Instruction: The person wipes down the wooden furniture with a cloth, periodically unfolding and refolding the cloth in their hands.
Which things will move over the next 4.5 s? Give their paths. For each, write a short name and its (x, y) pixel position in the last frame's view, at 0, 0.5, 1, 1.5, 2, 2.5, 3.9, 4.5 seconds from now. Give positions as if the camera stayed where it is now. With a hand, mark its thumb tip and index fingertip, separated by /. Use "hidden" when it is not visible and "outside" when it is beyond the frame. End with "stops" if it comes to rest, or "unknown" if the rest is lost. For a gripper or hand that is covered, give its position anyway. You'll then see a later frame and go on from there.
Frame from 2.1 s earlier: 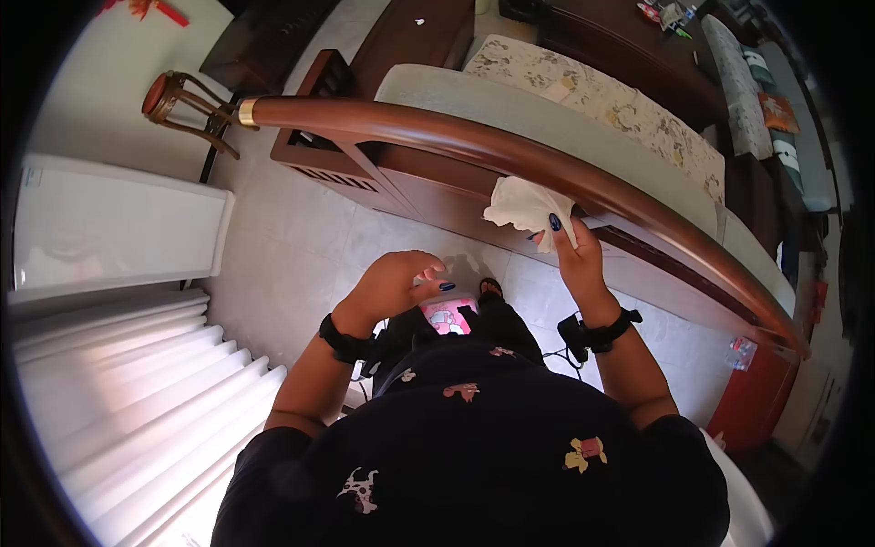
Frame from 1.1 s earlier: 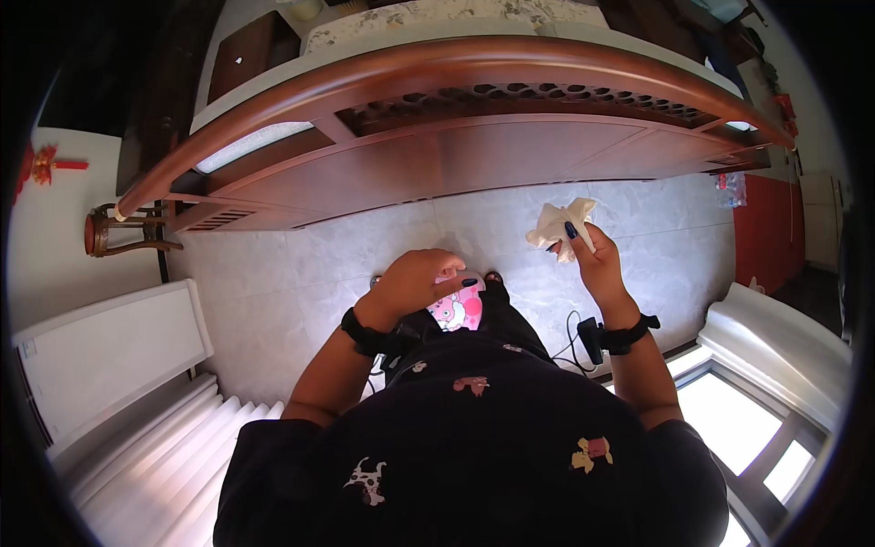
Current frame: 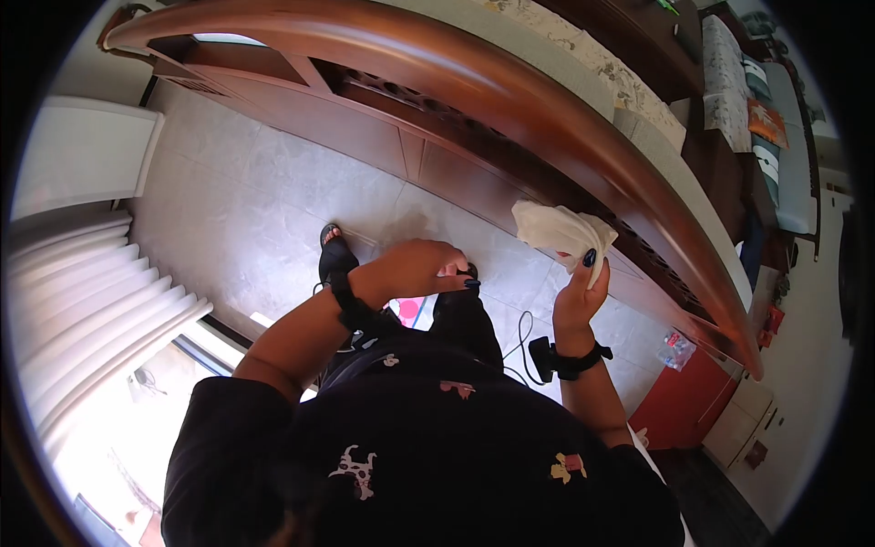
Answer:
white cleaning cloth: (561, 231) (518, 209) (462, 186) (462, 171) (447, 157) (429, 172) (463, 198) (434, 179)
left hand: (459, 286)/(461, 271) (509, 231)/(492, 228) (453, 191)/(454, 197) (458, 141)/(460, 159) (435, 129)/(444, 153) (427, 169)/(426, 179) (462, 198)/(457, 205) (437, 189)/(435, 193)
right hand: (586, 256)/(576, 239) (515, 234)/(513, 211) (465, 210)/(462, 187) (474, 170)/(464, 146) (441, 159)/(430, 137) (427, 186)/(422, 181) (459, 204)/(458, 204) (433, 191)/(430, 193)

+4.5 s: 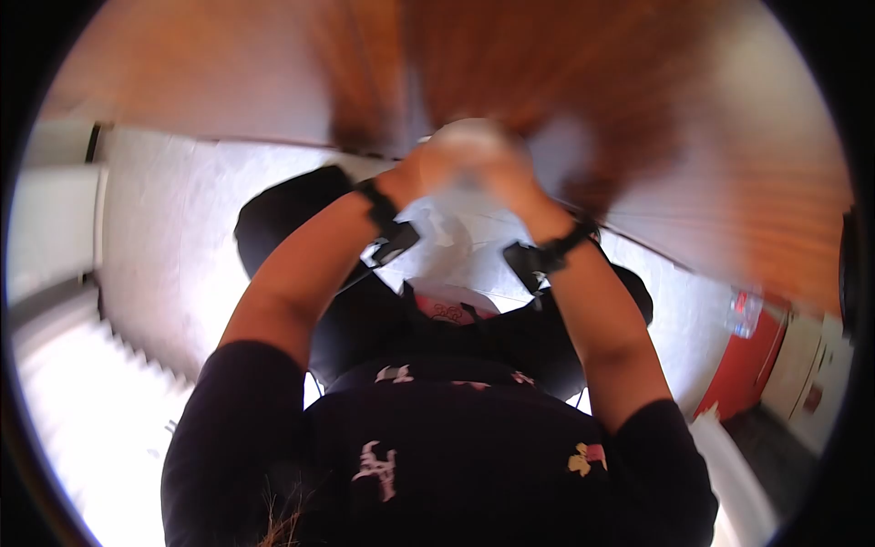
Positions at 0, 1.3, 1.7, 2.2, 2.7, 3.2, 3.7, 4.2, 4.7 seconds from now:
white cleaning cloth: (462, 137) (479, 102) (660, 174) (794, 227) (737, 172) (802, 229) (809, 263) (647, 207) (576, 204)
left hand: (473, 152)/(466, 163) (460, 90)/(462, 137) (650, 164)/(619, 198) (796, 227)/(749, 244) (746, 150)/(707, 168) (823, 225)/(788, 220) (835, 275)/(787, 257) (669, 229)/(648, 233) (606, 225)/(586, 215)
right hand: (467, 157)/(461, 162) (483, 128)/(465, 106) (657, 196)/(649, 168) (793, 244)/(788, 223) (739, 180)/(727, 165) (804, 232)/(807, 220) (817, 240)/(818, 229) (640, 205)/(636, 204) (568, 205)/(563, 204)

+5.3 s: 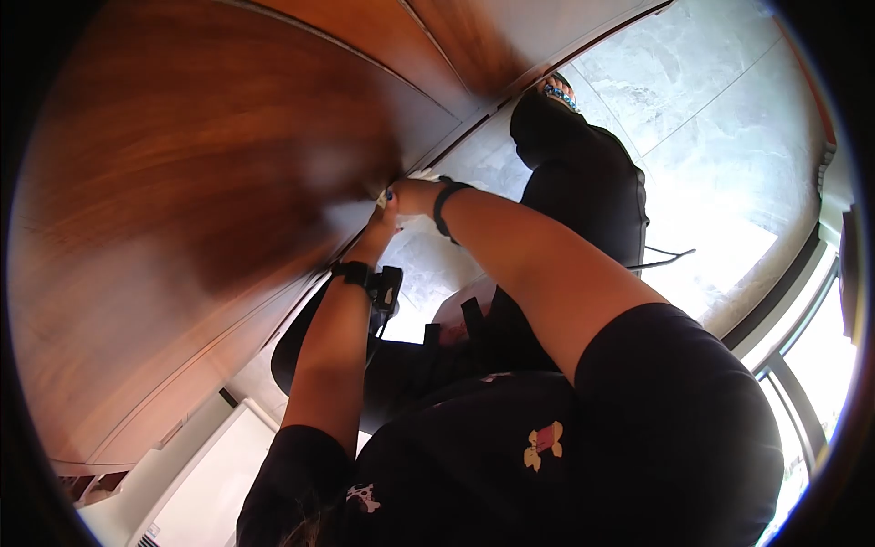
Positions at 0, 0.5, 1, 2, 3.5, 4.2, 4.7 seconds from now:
white cleaning cloth: (387, 197) (412, 162) (359, 134) (248, 279) (130, 443) (250, 310) (104, 453)
left hand: (392, 193)/(397, 190) (432, 159)/(433, 155) (379, 219)/(375, 178) (244, 287)/(271, 253) (112, 452)/(115, 444) (252, 301)/(264, 269) (111, 464)/(92, 418)
right hand: (386, 215)/(392, 213) (416, 183)/(420, 180) (378, 124)/(359, 132) (255, 294)/(243, 297) (125, 435)/(120, 439) (250, 323)/(240, 322) (135, 457)/(121, 478)

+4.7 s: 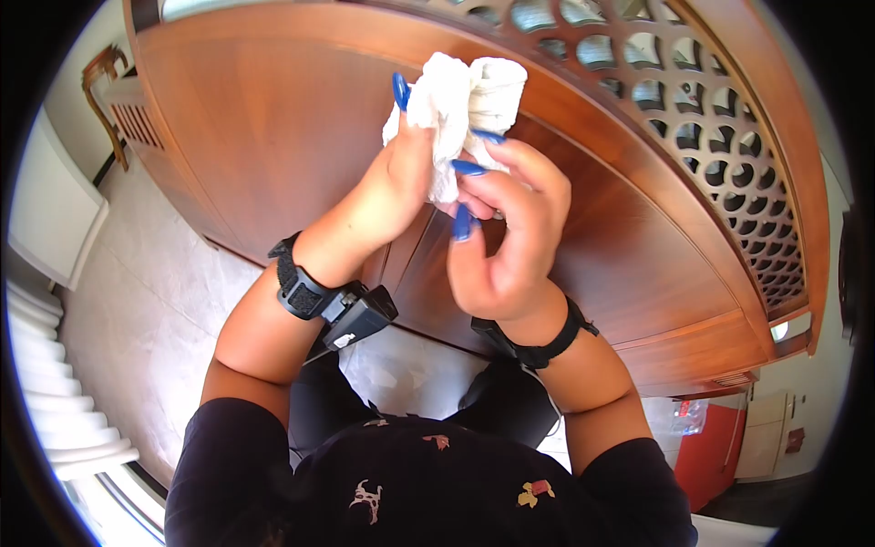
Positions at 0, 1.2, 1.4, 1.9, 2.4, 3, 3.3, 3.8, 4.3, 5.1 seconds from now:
white cleaning cloth: (458, 112) (586, 138) (570, 115) (728, 252) (707, 311) (691, 279) (632, 162) (422, 176) (392, 252) (644, 222)
left hand: (419, 95)/(487, 128) (555, 243)/(562, 156) (565, 197)/(590, 129) (697, 321)/(735, 298) (683, 359)/(708, 344) (678, 340)/(699, 320) (630, 278)/(668, 239) (479, 251)/(459, 195) (439, 292)/(414, 255) (663, 303)/(700, 288)
right hand: (468, 215)/(472, 164) (526, 201)/(554, 143) (500, 192)/(529, 121) unknown

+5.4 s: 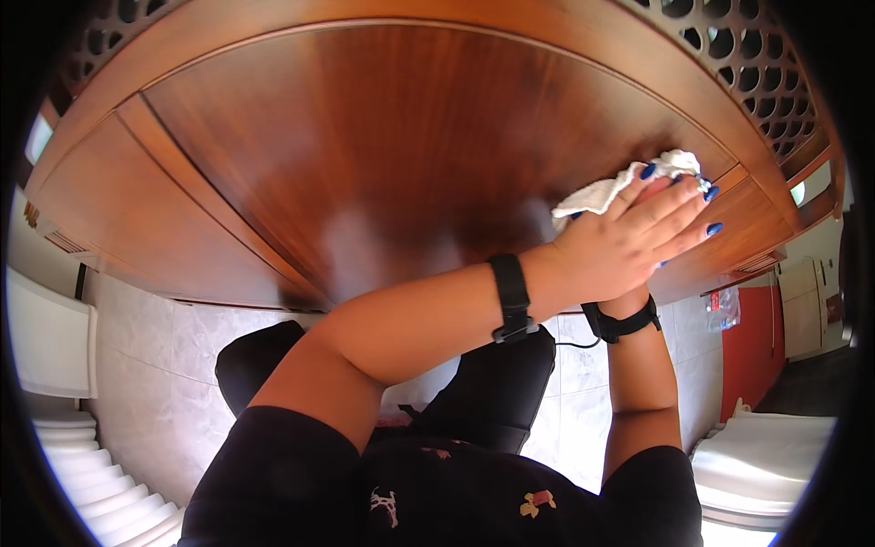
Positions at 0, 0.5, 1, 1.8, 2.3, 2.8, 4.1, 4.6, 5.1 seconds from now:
white cleaning cloth: (629, 185) (635, 231) (445, 166) (360, 151) (371, 167) (400, 188) (180, 110) (267, 208) (281, 200)
left hand: (667, 246)/(701, 216) (651, 271)/(684, 243) (496, 245)/(523, 202) (305, 156)/(284, 84) unknown
right hand: (597, 208)/(642, 170) (597, 245)/(644, 220) (432, 221)/(465, 168) (348, 200)/(340, 146) (365, 214)/(360, 154) (385, 229)/(396, 178) (262, 168)/(226, 131) (300, 226)/(258, 206) (327, 256)/(340, 251)

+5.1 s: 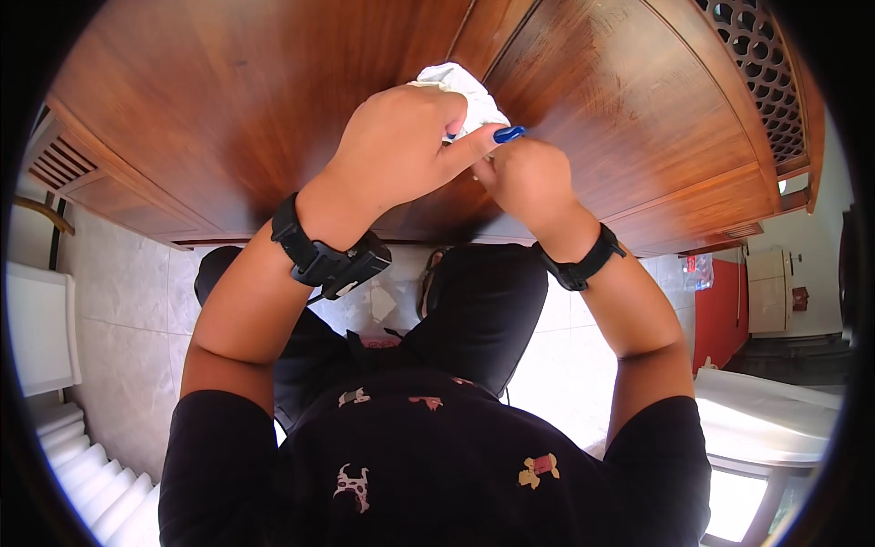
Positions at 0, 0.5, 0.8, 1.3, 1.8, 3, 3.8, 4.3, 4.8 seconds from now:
white cleaning cloth: (462, 98) (456, 108) (484, 38) (427, 124) (418, 220) (247, 218) (327, 219) (369, 179) (370, 105)
left hand: (486, 131)/(443, 134) (454, 152)/(429, 147) outside/(458, 7) (432, 142)/(410, 176) (418, 225)/(410, 236) (251, 223)/(243, 232) (331, 226)/(322, 238) (375, 172)/(353, 199) (401, 53)/(367, 98)
right hand: (478, 163)/(492, 161) (477, 135)/(479, 134) outside (417, 152)/(423, 150) (418, 230)/(419, 234) (263, 237)/(258, 231) (341, 237)/(344, 235) (386, 191)/(381, 195) (432, 46)/(408, 53)

